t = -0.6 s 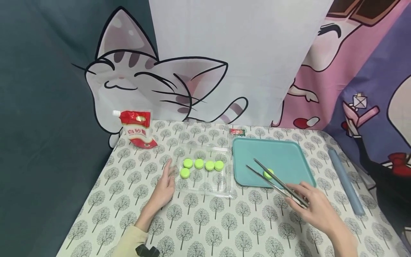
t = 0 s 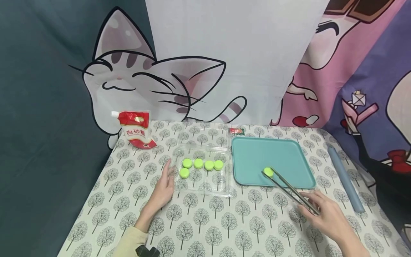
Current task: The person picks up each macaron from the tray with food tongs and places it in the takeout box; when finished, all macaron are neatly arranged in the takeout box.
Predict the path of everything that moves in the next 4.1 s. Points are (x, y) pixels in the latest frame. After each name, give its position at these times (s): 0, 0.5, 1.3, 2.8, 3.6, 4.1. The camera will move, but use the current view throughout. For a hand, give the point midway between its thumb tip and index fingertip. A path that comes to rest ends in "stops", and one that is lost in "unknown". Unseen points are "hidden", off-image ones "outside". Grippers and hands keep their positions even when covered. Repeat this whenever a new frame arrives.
metal food tongs: (291, 192) (290, 191) (281, 180) (219, 179) (228, 175) (262, 158)
green macaron: (268, 172) (269, 171) (254, 158) (196, 173) stops
right hand: (300, 202) (299, 201) (289, 191) (228, 184) (238, 181) (270, 169)

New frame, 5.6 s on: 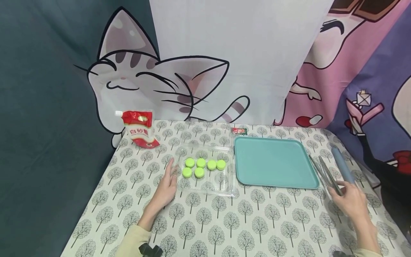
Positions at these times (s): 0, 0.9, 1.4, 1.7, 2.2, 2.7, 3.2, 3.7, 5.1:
metal food tongs: (328, 178) (330, 187) stops
clear plastic takeout box lid: (207, 135) (207, 135) (207, 135) (207, 135) (207, 135) (207, 123) (209, 127) (206, 148) (204, 171)
left hand: (173, 167) (173, 167) (173, 167) (173, 167) (173, 166) (173, 166) (173, 166) (165, 161) (170, 182)
right hand: (336, 185) (328, 169) (285, 144) (258, 137) (232, 135) (234, 117) (239, 115) (240, 147) (236, 189)

